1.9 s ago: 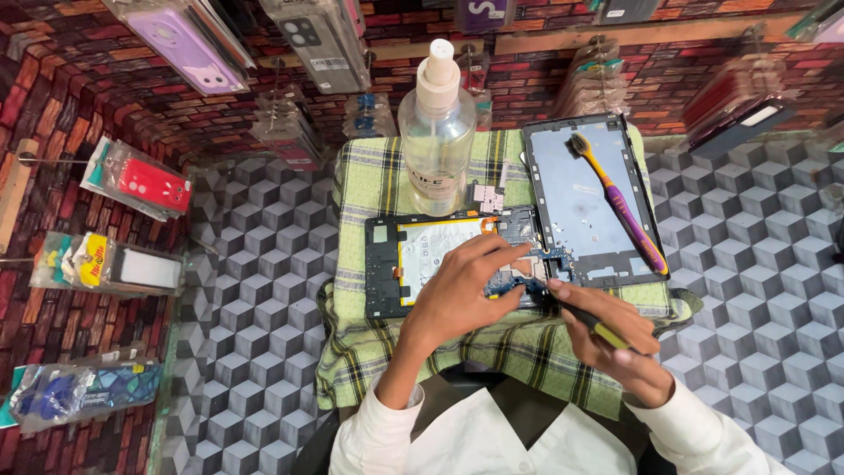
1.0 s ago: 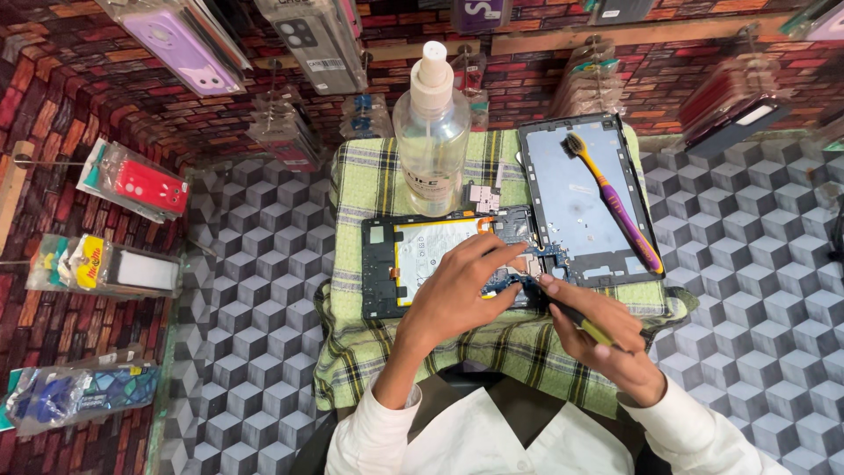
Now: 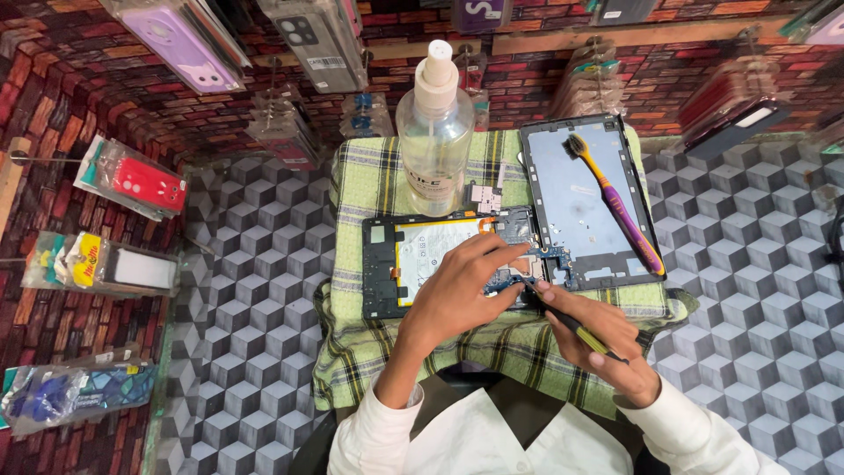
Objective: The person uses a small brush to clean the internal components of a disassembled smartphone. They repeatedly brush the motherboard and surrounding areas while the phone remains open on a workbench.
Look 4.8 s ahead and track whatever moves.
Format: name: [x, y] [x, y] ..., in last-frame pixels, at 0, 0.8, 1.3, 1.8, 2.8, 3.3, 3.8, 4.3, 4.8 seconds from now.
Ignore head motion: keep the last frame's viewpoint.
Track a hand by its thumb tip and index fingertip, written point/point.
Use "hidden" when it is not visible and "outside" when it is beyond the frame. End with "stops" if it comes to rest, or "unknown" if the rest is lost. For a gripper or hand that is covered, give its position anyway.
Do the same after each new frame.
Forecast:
green and black handled tool: [574, 327] [551, 343] [555, 341] [556, 339] [568, 329] [556, 325] [559, 320] [557, 315] [557, 308]
left hand: [517, 288]/[529, 247] [516, 289]/[526, 250] [513, 288]/[528, 249] [513, 289]/[526, 250] [517, 290]/[525, 231] [509, 289]/[516, 238] [507, 289]/[507, 256] [502, 285]/[489, 241] [499, 288]/[492, 245]
right hand: [552, 312]/[555, 288] [568, 386]/[537, 306] [570, 382]/[537, 304] [571, 374]/[540, 301] [553, 329]/[551, 292] [559, 337]/[541, 292] [538, 300]/[557, 309] [538, 295]/[559, 310] [531, 285]/[580, 316]

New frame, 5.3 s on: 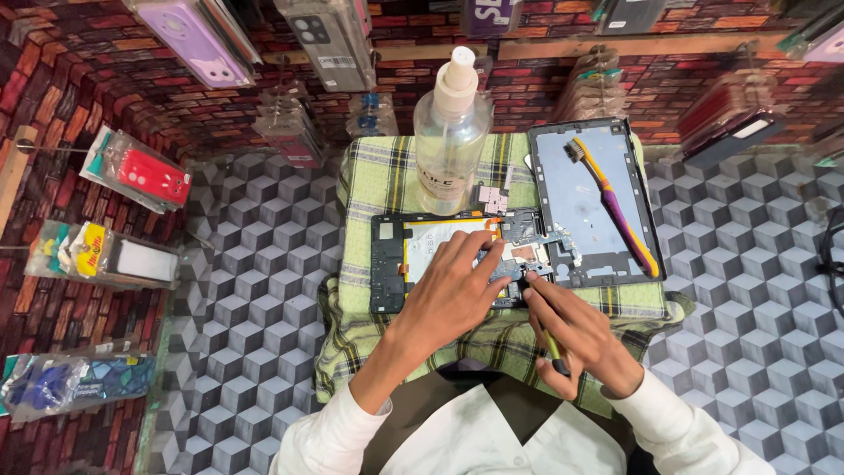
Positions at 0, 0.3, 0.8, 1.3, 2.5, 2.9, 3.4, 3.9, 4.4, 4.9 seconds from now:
green and black handled tool: [545, 329] [547, 327] [548, 330] [541, 328] [564, 313] [554, 322] [565, 314] [570, 308] [577, 297] [585, 265]
right hand: [547, 359]/[534, 292] [548, 359]/[535, 290] [549, 362]/[534, 292] [543, 354]/[530, 287] [545, 290]/[551, 270] [545, 319]/[552, 290] [540, 292]/[579, 312] [545, 290]/[596, 310] [549, 294]/[603, 300] [563, 266]/[616, 254]

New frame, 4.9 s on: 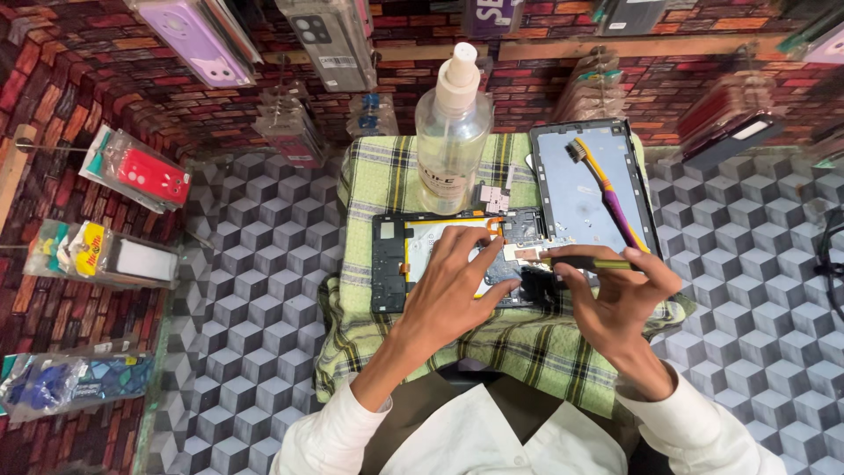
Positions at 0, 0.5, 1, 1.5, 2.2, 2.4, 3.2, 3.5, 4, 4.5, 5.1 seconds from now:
left hand: [513, 286]/[500, 241] [511, 283]/[502, 243] [514, 280]/[505, 241] [514, 282]/[504, 241] [506, 273]/[508, 246] [511, 281]/[508, 247] [513, 280]/[510, 248] [511, 279]/[511, 244] [509, 277]/[512, 247] [511, 277]/[511, 253] [511, 283]/[509, 263]
right hand: [566, 265]/[619, 253] [550, 267]/[597, 248] [547, 267]/[593, 248] [548, 266]/[594, 246] [573, 259]/[634, 245] [574, 259]/[636, 239] [580, 257]/[639, 231] [578, 259]/[639, 235] [573, 263]/[632, 245] [563, 270]/[629, 249] [551, 280]/[614, 261]

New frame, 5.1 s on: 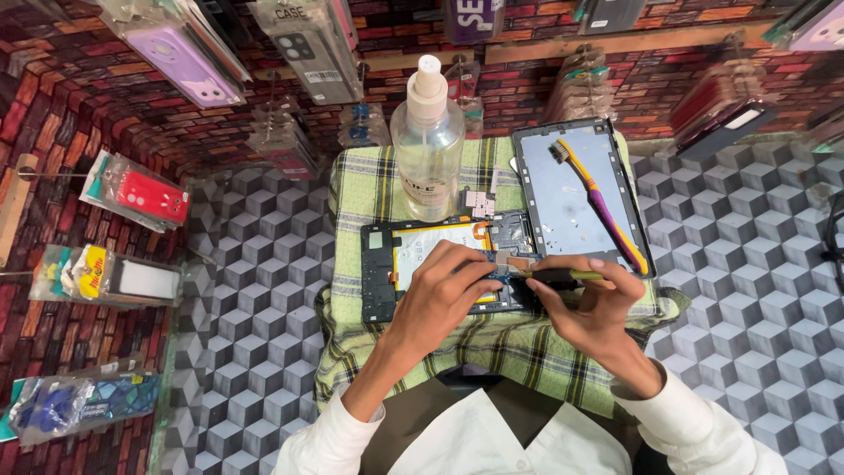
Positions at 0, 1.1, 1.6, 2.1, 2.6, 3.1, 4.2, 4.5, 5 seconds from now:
green and black handled tool: [568, 274] [585, 265] [586, 263] [591, 262] [596, 260] [600, 260] [617, 278] [610, 288] [602, 292]
left hand: [494, 288]/[491, 269] [508, 309]/[503, 256] [505, 320]/[499, 259] [503, 308]/[501, 265] [493, 287]/[501, 253] [461, 283]/[490, 252] [477, 271]/[486, 253] [476, 271]/[486, 253] [466, 272]/[486, 252]
right hand: [535, 283]/[590, 262] [551, 269]/[614, 251] [555, 269]/[618, 248] [558, 266]/[623, 244] [564, 263]/[631, 242] [568, 260]/[637, 240] [592, 268]/[657, 276] [588, 277]/[656, 294] [586, 279]/[636, 298]

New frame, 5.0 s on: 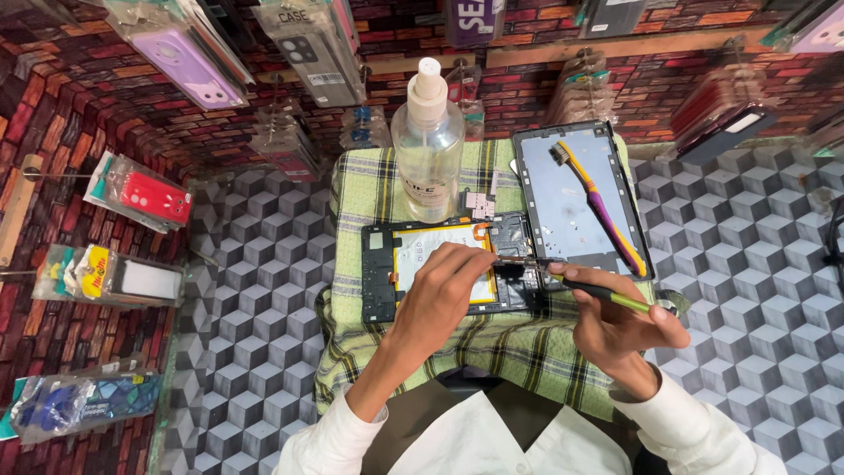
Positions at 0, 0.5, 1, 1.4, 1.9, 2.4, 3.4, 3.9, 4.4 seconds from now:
green and black handled tool: [605, 294] [598, 311] [595, 312] [569, 340] [598, 323] [599, 314] [585, 315] [594, 311] [598, 303]
right hand: [589, 281]/[639, 300] [579, 298]/[568, 283] [603, 318]/[566, 279] [558, 370]/[548, 297] [584, 299]/[572, 286] [569, 292]/[566, 275] [561, 284]/[562, 284] [565, 292]/[615, 318] [578, 290]/[617, 312]

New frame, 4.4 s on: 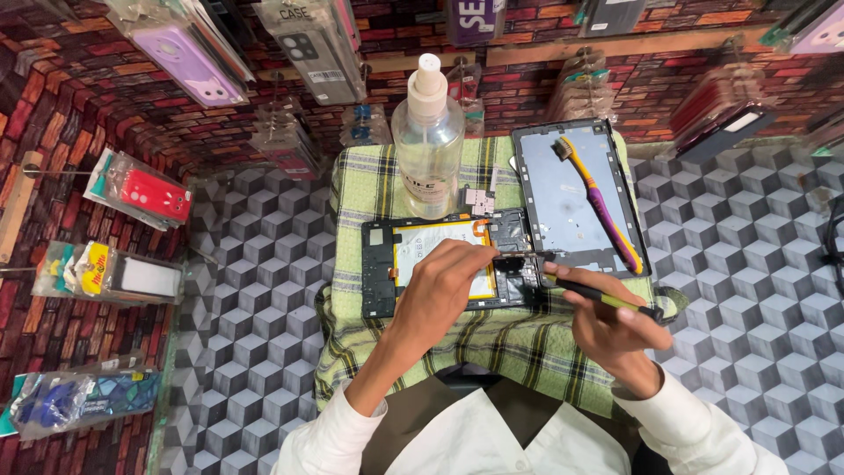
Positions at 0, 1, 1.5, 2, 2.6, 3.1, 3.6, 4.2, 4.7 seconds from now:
green and black handled tool: [597, 297] [573, 304] [599, 309] [598, 303] [598, 300] [599, 303] [593, 298] [590, 293] [596, 291]
right hand: [578, 284]/[616, 305] [558, 287]/[542, 286] [572, 287]/[572, 294] [576, 280]/[575, 287] [573, 278]/[574, 284] [582, 284]/[576, 290] [572, 289]/[621, 305] [568, 284]/[626, 293] [602, 281]/[583, 268]

